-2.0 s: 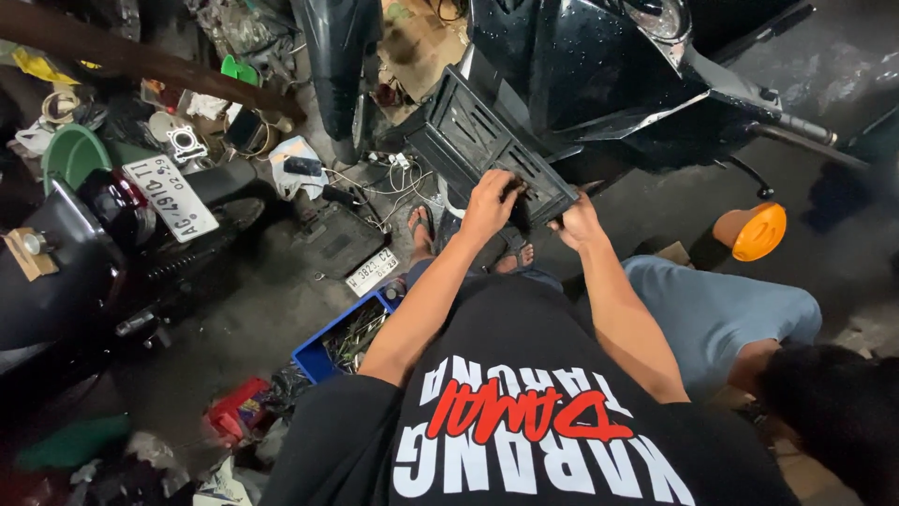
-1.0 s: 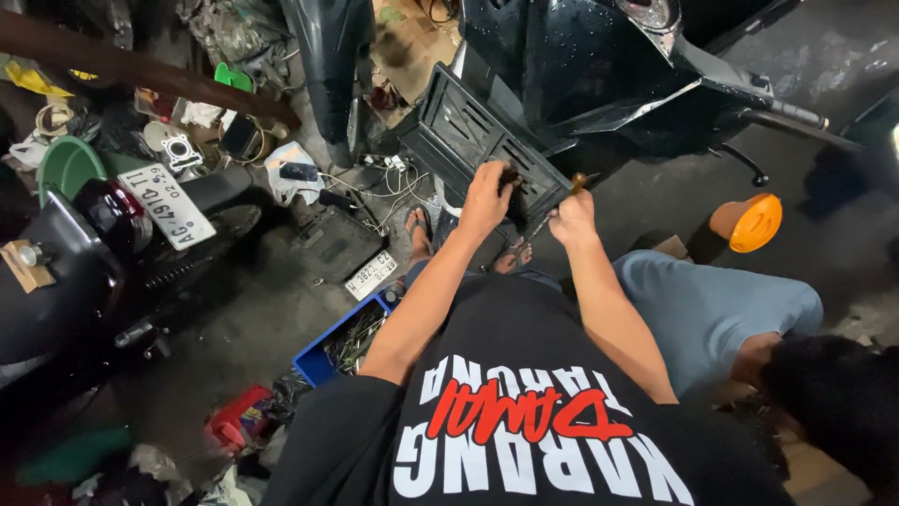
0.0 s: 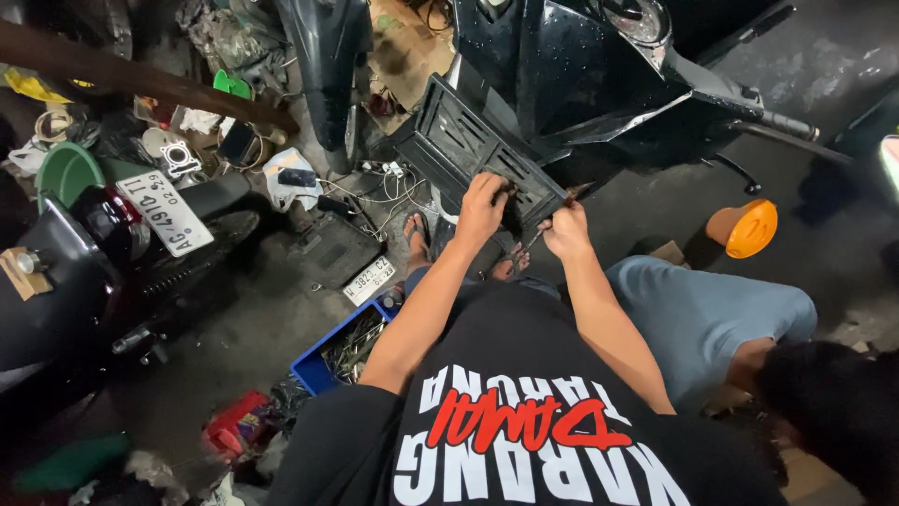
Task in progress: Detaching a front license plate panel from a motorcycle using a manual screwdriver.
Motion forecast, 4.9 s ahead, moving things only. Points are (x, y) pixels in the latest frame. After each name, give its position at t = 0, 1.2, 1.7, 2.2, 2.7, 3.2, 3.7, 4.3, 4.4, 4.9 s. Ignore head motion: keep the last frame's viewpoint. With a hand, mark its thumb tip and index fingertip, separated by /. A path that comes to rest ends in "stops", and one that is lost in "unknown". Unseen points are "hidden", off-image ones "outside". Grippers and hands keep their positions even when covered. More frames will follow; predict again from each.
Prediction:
yellow-handled screwdriver: (562, 208) (560, 207) (543, 232) (541, 229) (549, 224) (550, 223) (561, 203) (558, 231) (530, 213) (533, 207)
right hand: (549, 209)/(548, 202) (549, 208)/(542, 202) (538, 201)/(538, 195) (538, 202)/(533, 199) (546, 205)/(540, 195) (546, 208)/(539, 197) (539, 214)/(542, 209) (541, 221)/(551, 214) (512, 212)/(519, 206) (519, 201)/(523, 200)

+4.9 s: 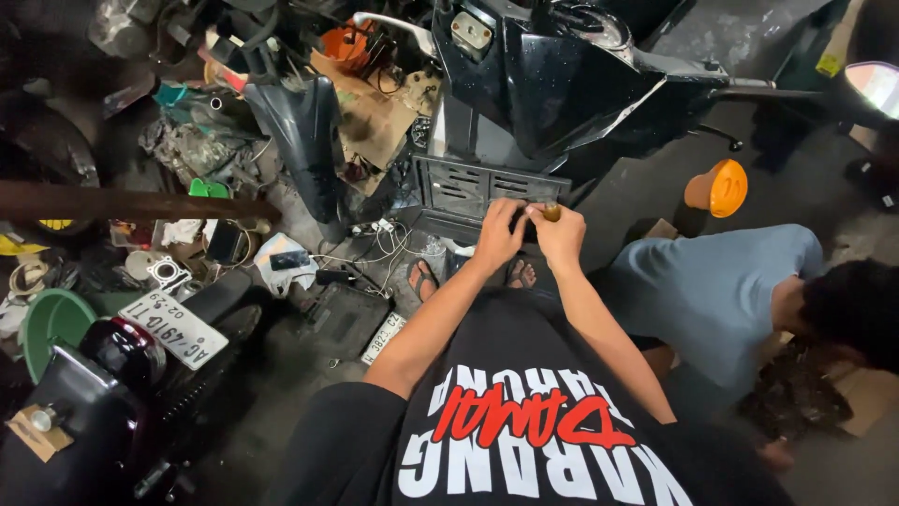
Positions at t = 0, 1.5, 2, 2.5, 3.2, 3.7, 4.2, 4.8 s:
yellow-handled screwdriver: (549, 212) (457, 180) (456, 208) (456, 198) (455, 212) stops
right hand: (534, 211)/(537, 209) (462, 181)/(461, 170) (477, 222)/(474, 223) (470, 216)/(466, 198) (534, 215)/(526, 203) (531, 208)/(530, 211) (563, 212)/(569, 208) (566, 217)/(575, 216)

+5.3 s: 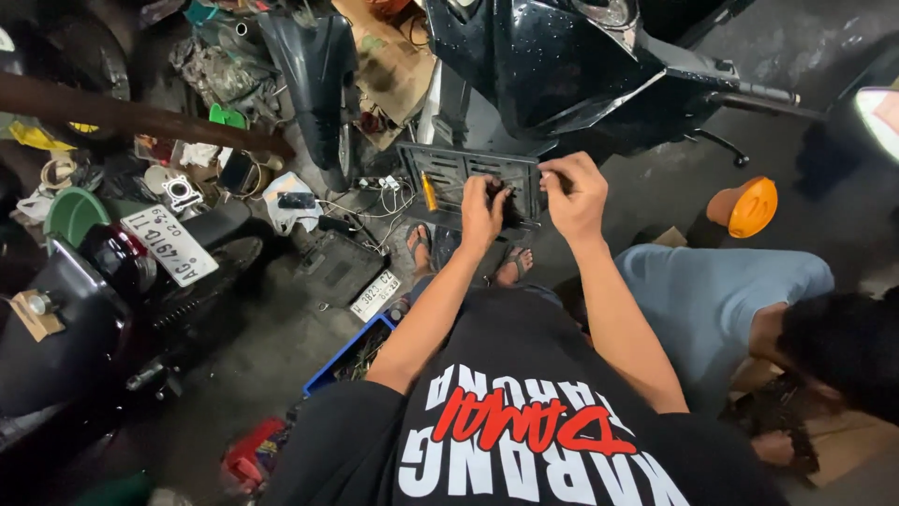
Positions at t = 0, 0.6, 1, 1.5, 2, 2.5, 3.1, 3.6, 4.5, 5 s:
black plastic license plate holder: (471, 186) (463, 190) (464, 164) (455, 146) (454, 147) (468, 154) stops
right hand: (556, 168)/(545, 167) (434, 166)/(450, 148) (477, 140)/(484, 154) (485, 139)/(490, 142) (549, 188)/(536, 173) (545, 198)/(544, 191) (529, 210)/(526, 205) (520, 206)/(522, 211) (537, 194)/(525, 178) (538, 184)/(533, 188)

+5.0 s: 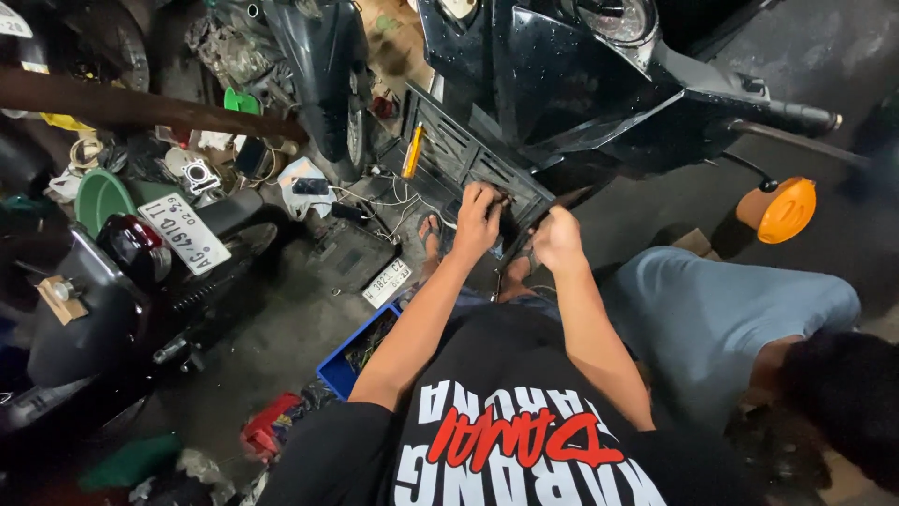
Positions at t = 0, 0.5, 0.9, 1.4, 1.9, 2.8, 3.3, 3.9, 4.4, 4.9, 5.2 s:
right hand: (541, 198)/(536, 201) (544, 194)/(534, 199) (551, 198)/(549, 204) (555, 204)/(550, 207) (558, 205)/(555, 207) (559, 197)/(548, 198) (564, 193)/(545, 195) (564, 194)/(547, 197) stops

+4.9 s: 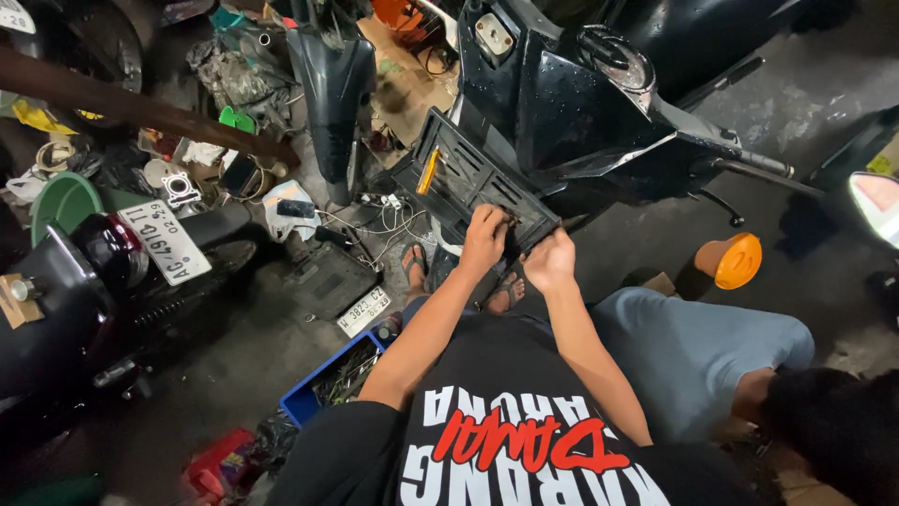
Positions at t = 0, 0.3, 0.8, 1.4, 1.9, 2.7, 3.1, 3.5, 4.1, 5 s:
right hand: (563, 214)/(545, 222) (562, 217)/(546, 225) (561, 215)/(540, 223) (560, 214)/(540, 221) (561, 216)/(541, 223) (563, 217)/(539, 222) (561, 217)/(538, 222) (561, 216)/(539, 227) (557, 213)/(537, 233) (545, 216)/(528, 229)

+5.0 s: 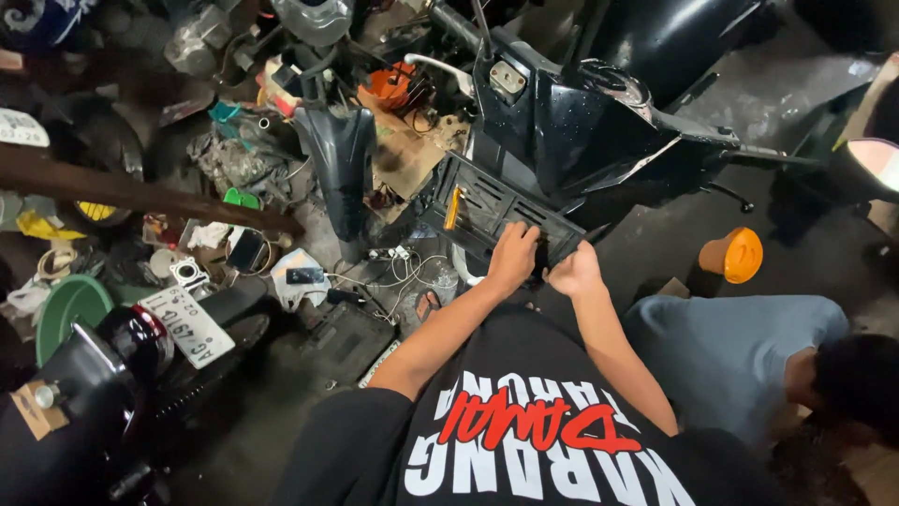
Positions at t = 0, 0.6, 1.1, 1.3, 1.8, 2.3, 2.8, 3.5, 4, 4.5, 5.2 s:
left hand: (531, 240)/(532, 244) (533, 244)/(529, 242) (521, 235)/(524, 230) (444, 195)/(446, 192) (450, 183)/(447, 181) (452, 176)/(451, 175) stops
right hand: (576, 231)/(558, 247) (587, 225)/(574, 240) (549, 246)/(560, 242) (550, 246)/(559, 241) (556, 248)/(574, 240) (557, 247)/(585, 244) stops

